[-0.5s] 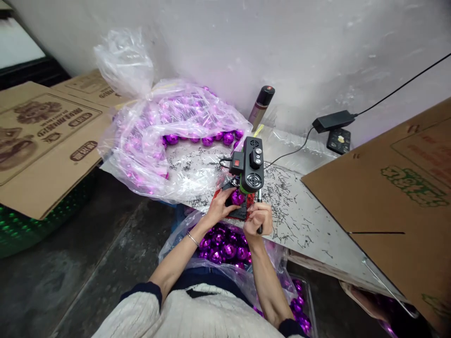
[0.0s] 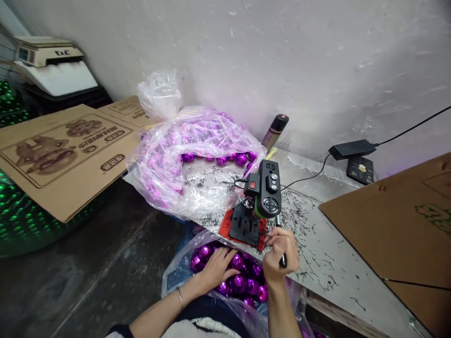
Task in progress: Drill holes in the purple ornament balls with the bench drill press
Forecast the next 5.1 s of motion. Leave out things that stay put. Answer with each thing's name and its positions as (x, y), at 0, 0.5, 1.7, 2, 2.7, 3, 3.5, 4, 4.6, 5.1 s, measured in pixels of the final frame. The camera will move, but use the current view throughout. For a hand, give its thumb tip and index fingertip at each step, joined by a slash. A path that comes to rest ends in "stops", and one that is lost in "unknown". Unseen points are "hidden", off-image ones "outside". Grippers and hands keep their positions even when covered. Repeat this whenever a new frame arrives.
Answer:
drill press lever with black grip: (283, 259) (281, 261) (296, 253) (295, 253) (275, 258) (273, 258) (279, 260) (288, 257) (286, 259) (284, 261)
purple ornament ball: hidden hidden (233, 212) (244, 216) (249, 220) (248, 220) (249, 221) (235, 240) hidden hidden
left hand: (238, 277)/(239, 252) (241, 262)/(242, 256) (235, 213)/(231, 204) (248, 223)/(241, 208) (251, 229)/(247, 210) (252, 230)/(247, 211) (252, 230)/(247, 210) (239, 253)/(233, 228) (232, 189)/(234, 189) (250, 158)/(246, 157)
right hand: (279, 239)/(267, 247) (276, 241)/(266, 248) (286, 229)/(276, 239) (286, 229)/(275, 238) (272, 241)/(262, 244) (270, 244)/(261, 244) (278, 240)/(266, 246) (285, 235)/(271, 246) (280, 237)/(270, 246) (278, 240)/(268, 247)

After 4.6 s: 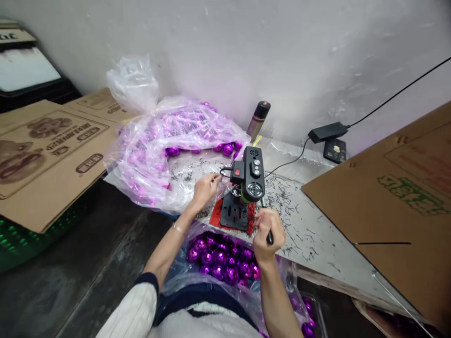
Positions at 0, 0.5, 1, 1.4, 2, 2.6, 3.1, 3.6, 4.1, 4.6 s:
drill press lever with black grip: (269, 237) (268, 239) (269, 235) (269, 236) (269, 236) (261, 239) (260, 239) (272, 233) (266, 238) (265, 239)
purple ornament ball: (228, 149) (232, 148) (206, 183) (235, 206) (238, 206) (237, 207) (238, 208) (236, 208) hidden hidden
left hand: (219, 179)/(221, 180) (236, 147)/(232, 147) (206, 181)/(206, 180) (238, 214)/(231, 198) (243, 214)/(237, 197) (243, 215)/(236, 199) (242, 214)/(236, 199) (243, 217)/(235, 199) (214, 195)/(216, 193) (202, 147)/(199, 147)
right hand: (264, 218)/(255, 227) (263, 221)/(254, 229) (263, 217)/(256, 227) (262, 217)/(255, 225) (263, 217)/(254, 225) (257, 226)/(248, 228) (256, 226)/(249, 229) (266, 215)/(257, 225) (261, 219)/(252, 228) (259, 222)/(251, 229)

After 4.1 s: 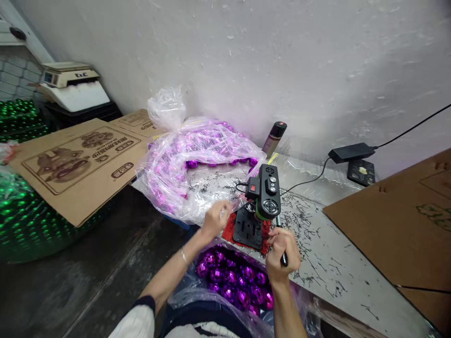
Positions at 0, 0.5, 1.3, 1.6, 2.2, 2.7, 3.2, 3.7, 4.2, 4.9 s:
drill press lever with black grip: (283, 258) (282, 260) (290, 255) (289, 256) (277, 259) (278, 259) (285, 259) (283, 262) (284, 259) (294, 254)
purple ornament ball: hidden hidden hidden hidden hidden hidden hidden hidden (228, 175) (246, 218)
left hand: (229, 208)/(231, 206) (219, 161)/(217, 161) (254, 234)/(248, 215) (257, 232)/(252, 213) (257, 233)/(251, 214) (257, 231)/(252, 214) (244, 291)/(242, 260) (243, 164)/(238, 157) (228, 172)/(228, 171) (250, 224)/(241, 212)
right hand: (279, 238)/(269, 246) (276, 240)/(267, 247) (283, 233)/(273, 241) (282, 235)/(272, 241) (273, 245)/(265, 246) (275, 243)/(266, 247) (279, 237)/(270, 246) (277, 243)/(268, 249) (278, 238)/(269, 246) (285, 231)/(276, 240)

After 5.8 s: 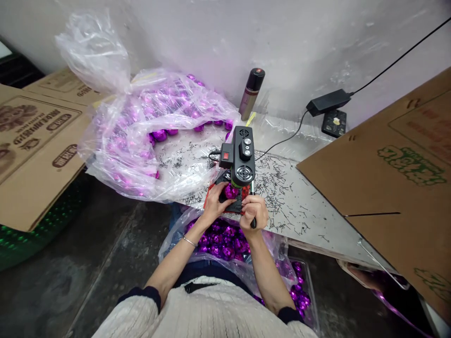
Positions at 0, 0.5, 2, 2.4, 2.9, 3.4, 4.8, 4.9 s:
drill press lever with black grip: (254, 222) (250, 220) (257, 222) (264, 217) (261, 219) (261, 219) (252, 221) (252, 222)
purple ornament ball: hidden hidden (204, 131) (206, 174) (229, 190) stops
left hand: (235, 199)/(229, 183) (234, 199)/(229, 183) (208, 129)/(203, 124) (206, 173)/(204, 165) (232, 197)/(226, 183) (234, 199)/(228, 182) stops
right hand: (249, 208)/(241, 211) (248, 211)/(239, 212) (252, 206)/(243, 211) (256, 197)/(247, 207) (254, 200)/(246, 208) (255, 200)/(246, 208) (249, 210)/(241, 211) (249, 210)/(241, 211)

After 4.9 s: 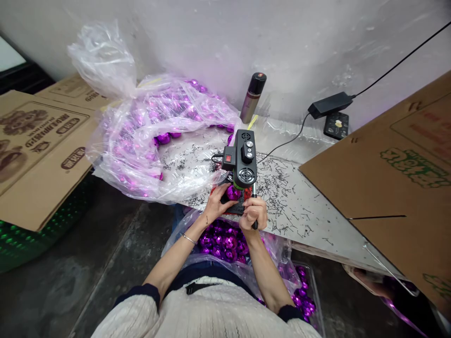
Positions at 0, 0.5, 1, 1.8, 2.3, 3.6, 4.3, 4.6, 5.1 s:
purple ornament ball: hidden hidden hidden hidden hidden (192, 172) (227, 192) (233, 192) (233, 192)
left hand: (236, 201)/(232, 184) (237, 200)/(231, 183) (235, 247)/(234, 224) (151, 101)/(153, 105) unknown
right hand: (251, 211)/(243, 213) (257, 203)/(247, 210) (256, 202)/(246, 210) (254, 206)/(245, 213) (253, 206)/(244, 213) (253, 206)/(245, 213) (253, 206)/(245, 213) (253, 206)/(245, 212) (251, 209)/(243, 212)

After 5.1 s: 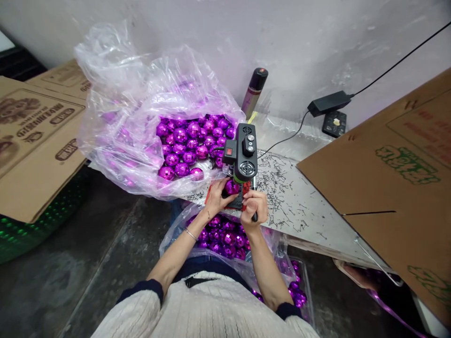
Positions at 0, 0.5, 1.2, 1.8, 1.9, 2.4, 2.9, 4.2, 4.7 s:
purple ornament ball: (197, 175) (197, 175) (197, 175) (197, 175) (197, 175) (201, 178) (208, 189) (229, 189) (224, 182)
left hand: (237, 194)/(230, 179) (237, 195)/(231, 179) (219, 238)/(218, 217) (221, 228)/(219, 219) (215, 208)/(214, 207) (206, 184)/(205, 172) (196, 176)/(214, 182) (232, 197)/(227, 181) (226, 187)/(223, 176)

